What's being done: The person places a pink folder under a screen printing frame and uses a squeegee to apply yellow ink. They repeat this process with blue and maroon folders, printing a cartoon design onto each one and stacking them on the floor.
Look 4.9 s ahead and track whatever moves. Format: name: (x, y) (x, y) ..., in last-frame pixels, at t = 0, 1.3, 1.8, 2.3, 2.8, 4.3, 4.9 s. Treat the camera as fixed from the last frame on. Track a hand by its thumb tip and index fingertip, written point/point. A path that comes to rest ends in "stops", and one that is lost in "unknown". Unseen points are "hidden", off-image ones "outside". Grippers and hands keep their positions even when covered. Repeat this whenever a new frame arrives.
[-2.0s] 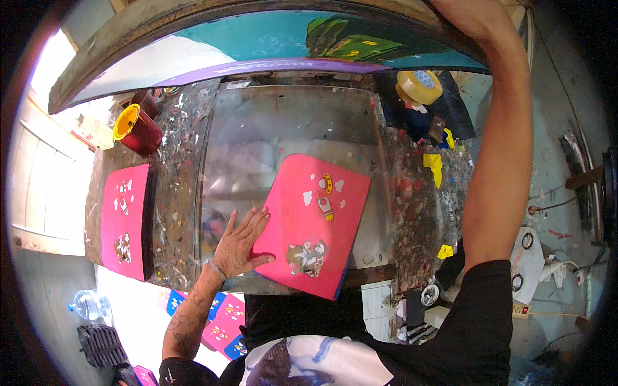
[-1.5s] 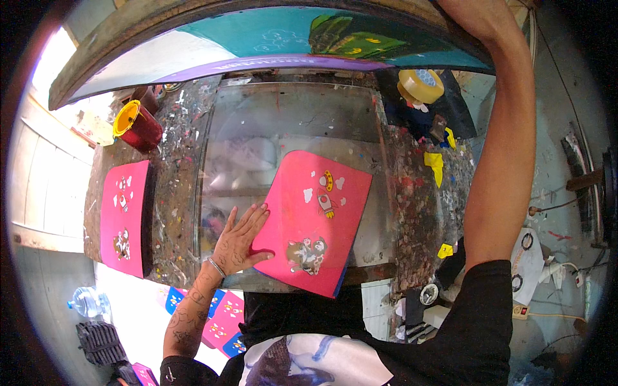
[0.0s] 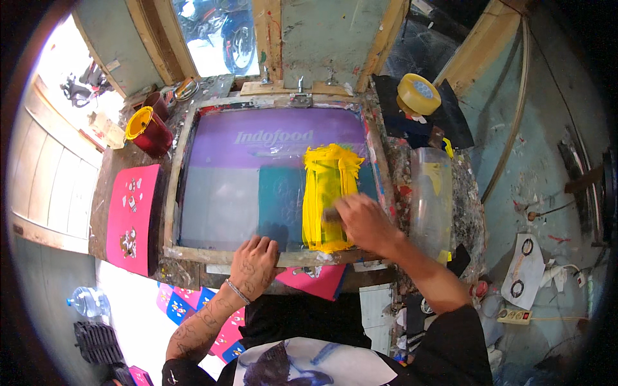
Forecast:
wooden screen printing frame: (277, 179) (269, 85) (231, 81) (293, 48) (298, 34) (291, 43) (286, 48)
small squeegee: (334, 215) (386, 42) hidden hidden hidden hidden hidden
pink cartoon folder: (314, 278) (310, 227) (256, 247) (208, 333) (280, 368) hidden hidden
left hand: (283, 270)/(272, 253) (295, 267)/(298, 246) (230, 287)/(234, 284) (208, 364)/(206, 360) (277, 383)/(278, 383) (276, 263)/(273, 215) (275, 263)/(273, 214)
right hand: (344, 217)/(340, 208) (339, 36)/(398, 53) (382, 18)/(403, 36) (428, 178)/(425, 159) (444, 157)/(438, 143) outside/(414, 9) outside/(419, 9)

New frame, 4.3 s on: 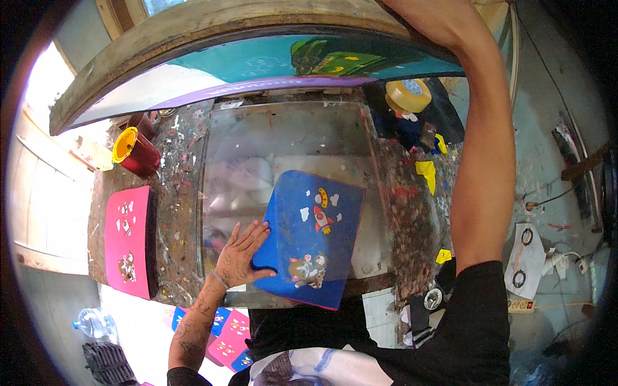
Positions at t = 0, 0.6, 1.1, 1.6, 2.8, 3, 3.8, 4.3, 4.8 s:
wooden screen printing frame: (266, 58) (261, 63) (259, 64) (269, 127) (271, 189) (270, 191) (210, 116) (270, 77) (252, 59)
small squeegee: hidden hidden hidden (386, 76) (320, 159) (328, 223) (375, 65) hidden hidden
blue cartoon folder: (309, 238) (309, 239) (309, 239) (314, 292) (314, 292) (314, 292) (286, 247) (218, 283) (252, 372)
left hand: (274, 277)/(267, 229) (273, 277)/(266, 228) (278, 274)/(269, 226) (231, 205)/(254, 182) (280, 285)/(270, 269) (280, 287)/(270, 270) (272, 302)/(263, 272) (211, 319)/(215, 322) outside
right hand: outside/(398, 8) outside/(404, 8) outside/(403, 7) (333, 93)/(379, 82) (327, 162)/(322, 156) (336, 222)/(331, 218) (357, 32)/(393, 55) (437, 52)/(432, 49) (408, 187)/(406, 174)

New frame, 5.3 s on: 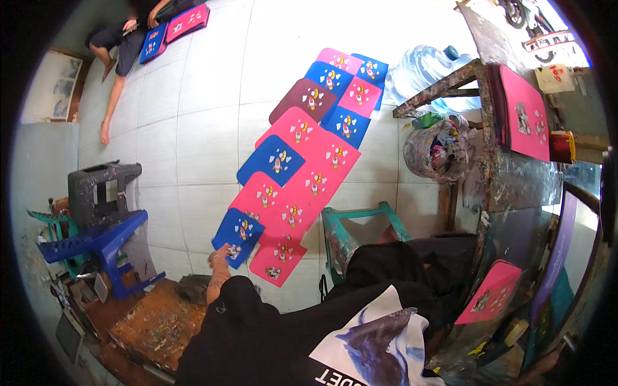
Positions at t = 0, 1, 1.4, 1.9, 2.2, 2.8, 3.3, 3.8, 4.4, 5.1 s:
wooden screen printing frame: (570, 265) (577, 308) (577, 310) (576, 309) (576, 307) (575, 306) (528, 270) (520, 264) (516, 261) (516, 261)
small squeegee: hidden hidden hidden hidden hidden hidden (500, 313) (505, 297) (513, 302) (510, 292)
clear plastic sheet: (498, 320) (498, 320) (498, 320) (498, 320) (498, 320) (500, 351) (492, 349) stops
pink cartoon folder: (491, 293) (488, 290) (488, 290) (488, 290) (488, 290) (478, 309) stops
left hand: (228, 245)/(220, 247) (477, 265)/(501, 259) unknown

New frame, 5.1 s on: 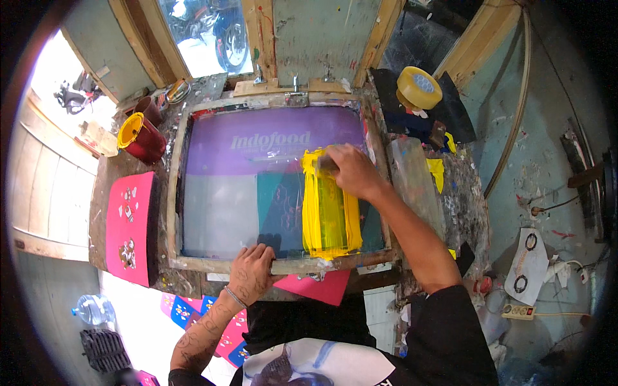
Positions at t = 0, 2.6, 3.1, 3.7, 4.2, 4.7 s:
wooden screen printing frame: (277, 181) (262, 41) (301, 38) (281, 46) (273, 45) (273, 45)
pink cartoon folder: (315, 285) outside outside hidden hidden hidden
left hand: (283, 276)/(271, 260) outside (245, 340)/(241, 338) (275, 268)/(272, 222) (274, 267)/(268, 219) (273, 268)/(267, 219)
right hand: (333, 167)/(330, 160) outside outside outside outside outside

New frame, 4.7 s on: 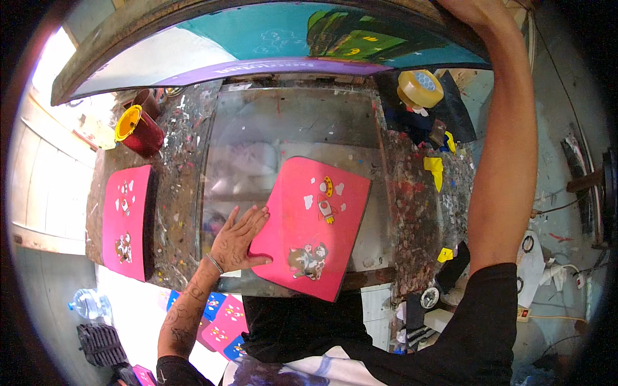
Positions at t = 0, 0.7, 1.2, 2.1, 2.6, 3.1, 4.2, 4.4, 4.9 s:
wooden screen printing frame: (278, 37) (275, 41) (275, 41) (271, 162) (270, 176) (271, 176) (244, 92) (224, 68) (284, 46)
small squeegee: hidden hidden hidden (349, 233) (335, 225) (325, 147) (385, 37) (401, 31) hidden
pink cartoon folder: (312, 227) (311, 227) (312, 227) (308, 286) (308, 286) (308, 286) (299, 241) (263, 247) (209, 293)
left hand: (270, 262)/(266, 213) (271, 263)/(267, 213) (271, 263)/(266, 211) (260, 258)/(250, 230) (278, 272)/(270, 255) (280, 272)/(271, 255) (300, 269)/(295, 241) (255, 279)/(246, 256) (224, 309)/(226, 304)
right hand: outside outside outside (332, 247)/(361, 220) (341, 233)/(343, 219) (334, 154)/(331, 145) (346, 28)/(399, 51) outside/(411, 33) (457, 5)/outside

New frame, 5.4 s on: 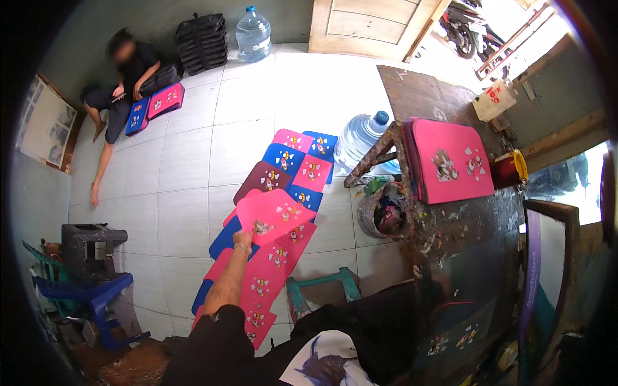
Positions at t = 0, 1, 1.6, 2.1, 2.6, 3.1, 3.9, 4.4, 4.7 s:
wooden screen printing frame: (538, 283) (535, 305) (559, 311) (560, 314) (559, 310) (558, 312) (557, 307) (507, 310) (485, 296)
small squeegee: hidden hidden hidden hidden hidden hidden hidden (479, 359) (464, 340)
clear plastic sheet: (494, 359) (494, 359) (494, 359) (494, 359) (494, 359) (494, 359) (487, 354) outside outside
pink cartoon folder: (273, 216) (256, 154) (256, 154) (256, 154) (256, 154) (256, 154) (256, 154) hidden hidden
dark gray cartoon folder: (452, 336) (452, 336) (455, 331) (453, 328) (455, 330) (455, 339) (454, 355) stops
left hand: (250, 229)/(250, 230) (327, 239)/(326, 233) (432, 308)/(459, 295) (427, 305)/(455, 292) (427, 304)/(457, 292) unknown

